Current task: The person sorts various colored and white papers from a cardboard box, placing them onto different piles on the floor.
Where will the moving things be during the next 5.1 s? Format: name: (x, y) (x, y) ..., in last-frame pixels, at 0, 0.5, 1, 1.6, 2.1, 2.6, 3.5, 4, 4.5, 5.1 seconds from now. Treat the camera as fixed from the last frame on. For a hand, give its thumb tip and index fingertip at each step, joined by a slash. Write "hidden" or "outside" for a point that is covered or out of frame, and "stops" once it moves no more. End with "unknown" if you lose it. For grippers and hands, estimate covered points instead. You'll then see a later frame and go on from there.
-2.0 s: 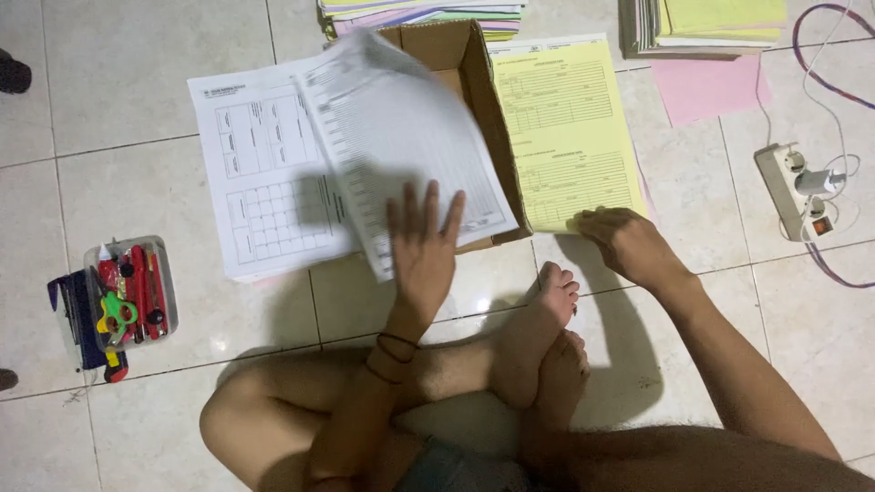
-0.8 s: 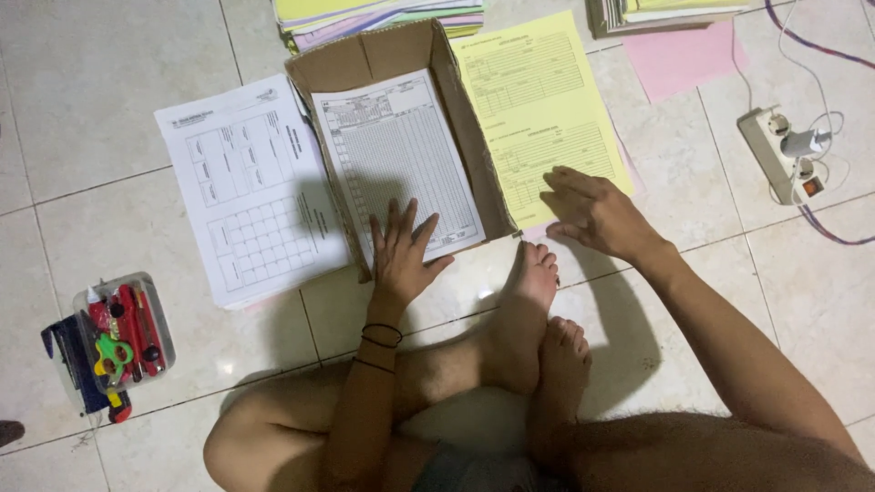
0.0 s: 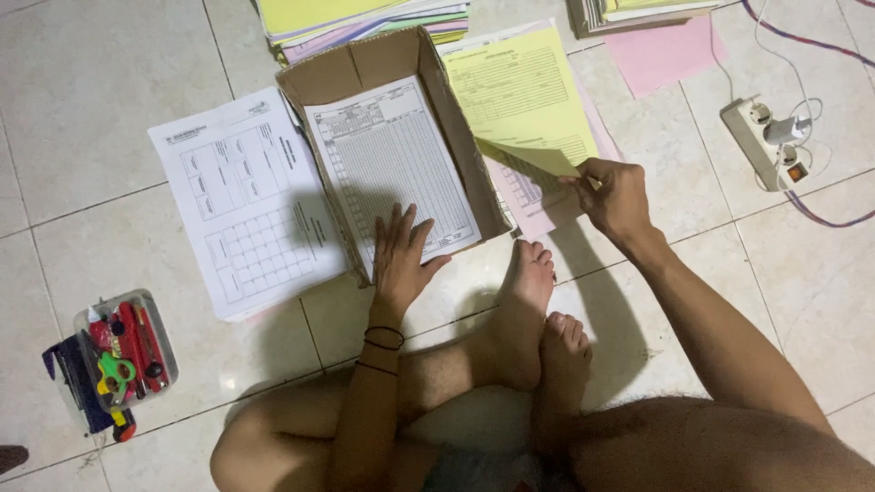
white form with dense grid: (391, 175) (371, 177) (371, 177) (371, 177) (371, 177) hidden hidden hidden hidden hidden
yellow two-section form: (522, 109) (533, 128) (434, 164) (408, 184) (400, 196) (392, 178) stops
left hand: (453, 256)/(432, 220) (414, 239)/(409, 230) (335, 293)/(306, 242) (322, 289)/(303, 250) (321, 283)/(301, 246) (324, 272)/(305, 248) (331, 246)/(324, 221) (319, 290)/(300, 246) (322, 294)/(304, 257) (297, 273)/(302, 260)
right hand: (568, 180)/(572, 184) (570, 172)/(576, 178) (425, 246)/(416, 219) (429, 276)/(412, 261) (434, 283)/(412, 259) (433, 269)/(409, 242) (481, 221)/(485, 186) (565, 235)/(560, 198) (570, 223)/(565, 209) (559, 280)/(563, 277)

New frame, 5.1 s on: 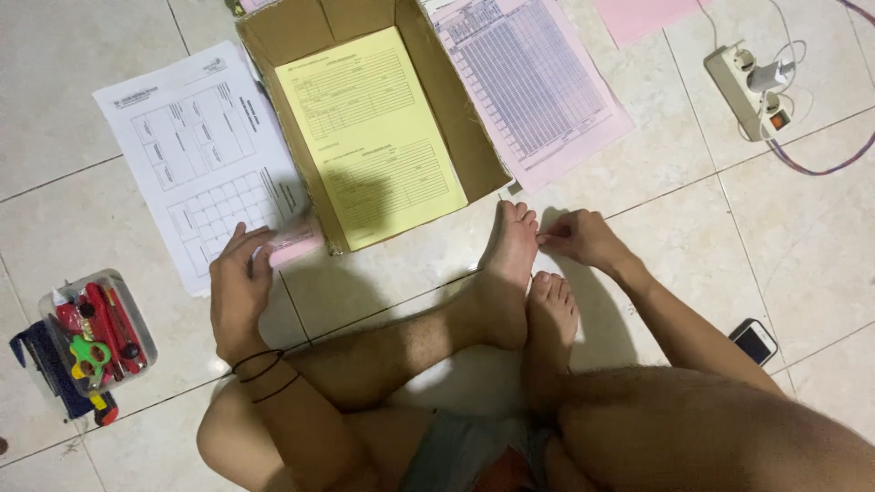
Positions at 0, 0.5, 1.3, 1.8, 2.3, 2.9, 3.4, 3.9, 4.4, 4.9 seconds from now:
white form with boxes and calendar grid: (201, 164) (205, 161) (204, 159) (194, 150) (366, 140) (371, 144) (311, 141) (311, 141) hidden hidden
pink form with dark grid: (526, 79) (526, 79) (526, 79) (532, 59) (518, 58) (514, 58) (385, 76) (372, 162) (366, 136) (372, 139)
left hand: (271, 245)/(275, 232) (269, 242)/(265, 240) (260, 240)/(255, 243) (228, 226)/(212, 225) (426, 214)/(438, 199) (411, 231)/(415, 205) (370, 217)/(369, 209) (284, 264)/(241, 212) (261, 253)/(261, 235) (261, 251)/(251, 255)
right hand: (543, 242)/(548, 239) (821, 121)/(811, 126) (552, 171)/(537, 161) (562, 136)/(572, 134) (565, 148)/(562, 142) (588, 106)/(571, 95) (439, 180)/(407, 160) (412, 259)/(392, 236) (403, 233)/(390, 210) (477, 166)/(464, 140)

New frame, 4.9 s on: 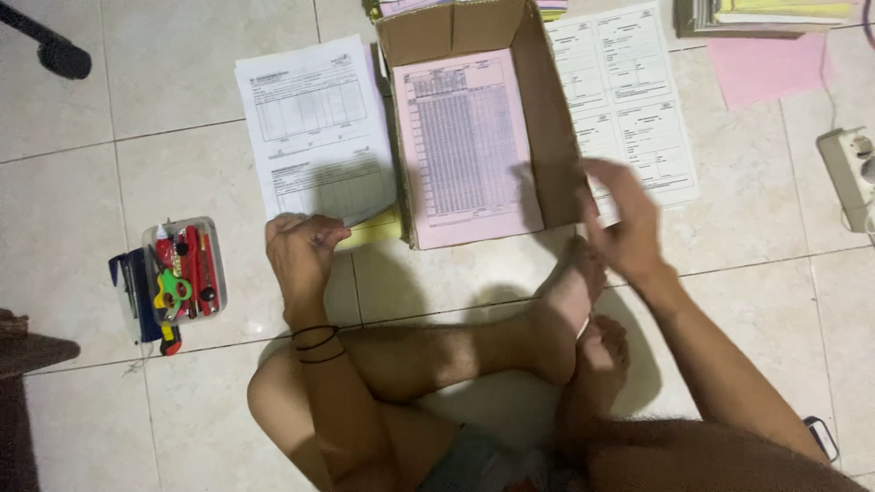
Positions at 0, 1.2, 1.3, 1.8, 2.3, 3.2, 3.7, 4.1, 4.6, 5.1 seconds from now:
white form with two tables: (314, 139) (325, 141) (325, 143) (322, 143) (317, 141) (389, 106) (484, 151) (473, 170) (467, 145) (475, 148)
left hand: (349, 229)/(340, 230) (360, 233)/(351, 214) (358, 232)/(351, 214) (352, 223)/(346, 210) (349, 215)/(349, 215) (398, 214)/(408, 177) (507, 245)/(524, 223) (509, 266)/(508, 230) (488, 239)/(492, 223) (479, 232)/(482, 214)
right hand: (574, 195)/(570, 167) (622, 211)/(624, 198) (624, 210)/(623, 197) (620, 211)/(617, 193) (627, 207)/(618, 194) (649, 188)/(705, 163) (670, 187)/(696, 162) (692, 184)/(699, 174) (619, 226)/(613, 197) (628, 195)/(624, 191)

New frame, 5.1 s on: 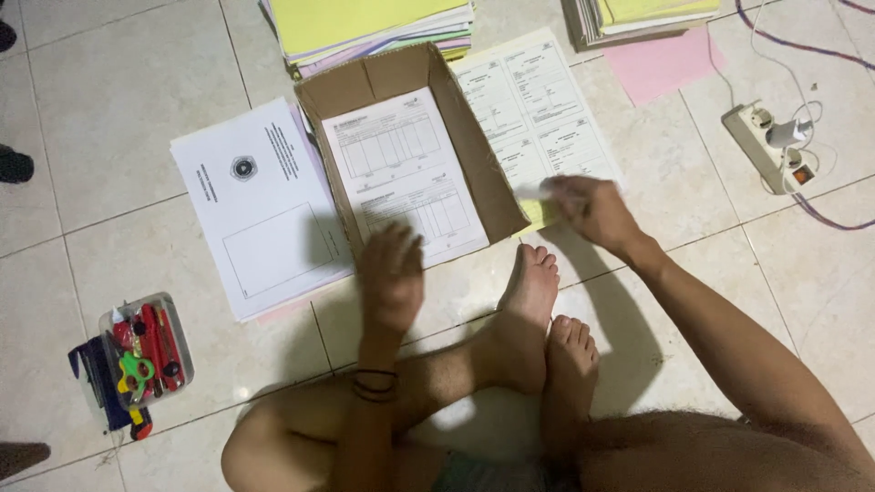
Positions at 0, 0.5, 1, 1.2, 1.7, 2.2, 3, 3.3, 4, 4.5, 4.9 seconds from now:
white four-panel form: (536, 120) (536, 113) (414, 145) (409, 167) (405, 209) (397, 184) (406, 181) (406, 181) (406, 181) (406, 181) hidden
white cover sheet with round logo: (261, 208) (261, 208) (261, 208) (261, 208) (244, 211) (247, 214) (249, 209) (251, 209) (416, 192) (411, 198) (405, 183)
yellow form with black bar: (537, 213) (537, 213) (537, 213) (537, 213) (537, 213) (537, 213) (537, 213) (537, 213) (550, 123) (550, 118) (541, 115)
left hand: (420, 258)/(417, 241) (337, 296)/(316, 267) (321, 282)/(313, 258) (309, 275)/(308, 264) (304, 272)/(305, 263) (306, 278)/(296, 275) (293, 269)/(283, 275) (262, 273)/(253, 279) (456, 267)/(469, 250) (464, 281)/(459, 244) (449, 264)/(434, 239)
right hand: (556, 198)/(552, 195) (577, 181)/(561, 166) (456, 237)/(430, 214) (441, 261)/(423, 241) (440, 292)/(428, 265) (425, 274)/(420, 244) (552, 210)/(543, 182) (555, 227)/(546, 196) (558, 214)/(552, 205) (571, 195)/(567, 187) (588, 172)/(590, 164)

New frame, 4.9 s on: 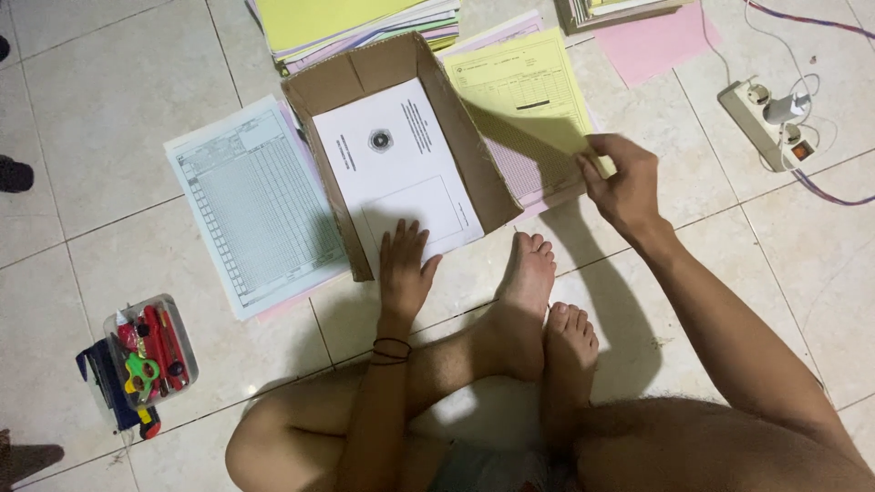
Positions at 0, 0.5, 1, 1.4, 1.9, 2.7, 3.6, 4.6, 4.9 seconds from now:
white cover sheet with round logo: (396, 178) (395, 170) (340, 187) (340, 187) hidden hidden hidden hidden hidden
yellow form with black bar: (526, 102) (521, 100) (413, 130) (397, 176) (398, 176) (399, 173) hidden hidden hidden
light blue grid form: (257, 208) (257, 208) (257, 208) (257, 208) (252, 209) (262, 203) (411, 172) (399, 173) (347, 136)
pink form with fine grid: (526, 175) (526, 175) (526, 175) (526, 175) (526, 175) (526, 175) (536, 108) (519, 105) (420, 145)
left hand: (444, 257)/(429, 232) (446, 246)/(431, 228) (328, 264)/(306, 243) (322, 288)/(302, 251) (302, 275)/(296, 276) (279, 269)/(273, 273) (456, 261)/(471, 251) (445, 247)/(437, 232) (403, 239)/(396, 223)
right hand: (577, 159)/(579, 151) (580, 155)/(569, 144) (433, 211)/(409, 198) (418, 263)/(399, 237) (427, 266)/(408, 238) (544, 200)/(533, 172) (556, 189)/(548, 187) (564, 135)/(553, 127) (428, 232)/(419, 223)

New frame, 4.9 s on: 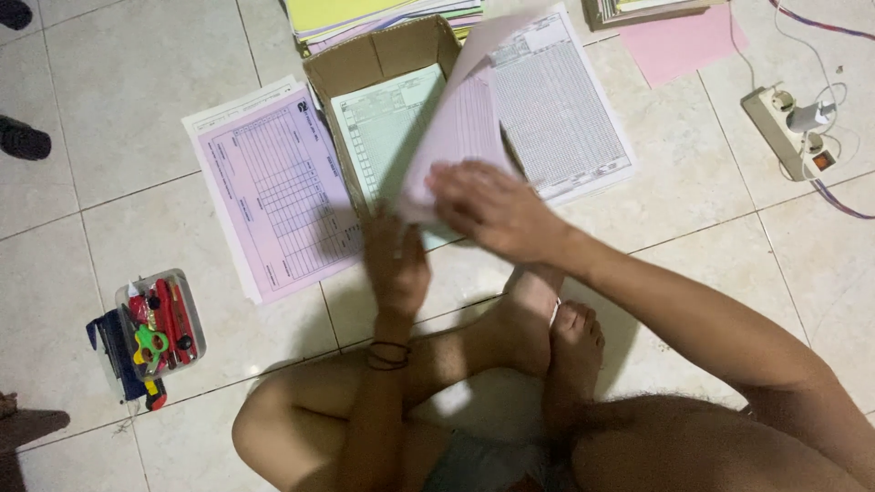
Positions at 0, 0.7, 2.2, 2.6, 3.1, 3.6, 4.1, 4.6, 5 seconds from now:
pink form with fine grid: (462, 123) (416, 199) (395, 91) (395, 91) (395, 91) hidden hidden hidden hidden
pink invoice form with black logo: (280, 191) (280, 191) (385, 171) (429, 174) (419, 169) (412, 160) stops
white form with dense grid: (561, 109) (561, 109) (561, 109) (561, 109) (561, 109) (561, 109) (545, 97) stops
left hand: (419, 227)/(413, 210) (341, 266)/(334, 245) (427, 237)/(448, 221) (466, 254)/(487, 230) (460, 256)/(458, 221) (446, 244)/(445, 223) (373, 253)/(334, 213) (335, 277)/(311, 241) (313, 255)/(313, 260)
right hand: (448, 220)/(439, 210) (455, 281)/(446, 274) (570, 196)/(559, 156) (565, 212)/(555, 179) (550, 214)/(537, 190) (541, 208)/(534, 198) (569, 149)/(579, 141) (579, 158)/(575, 162) (546, 204)/(550, 179)

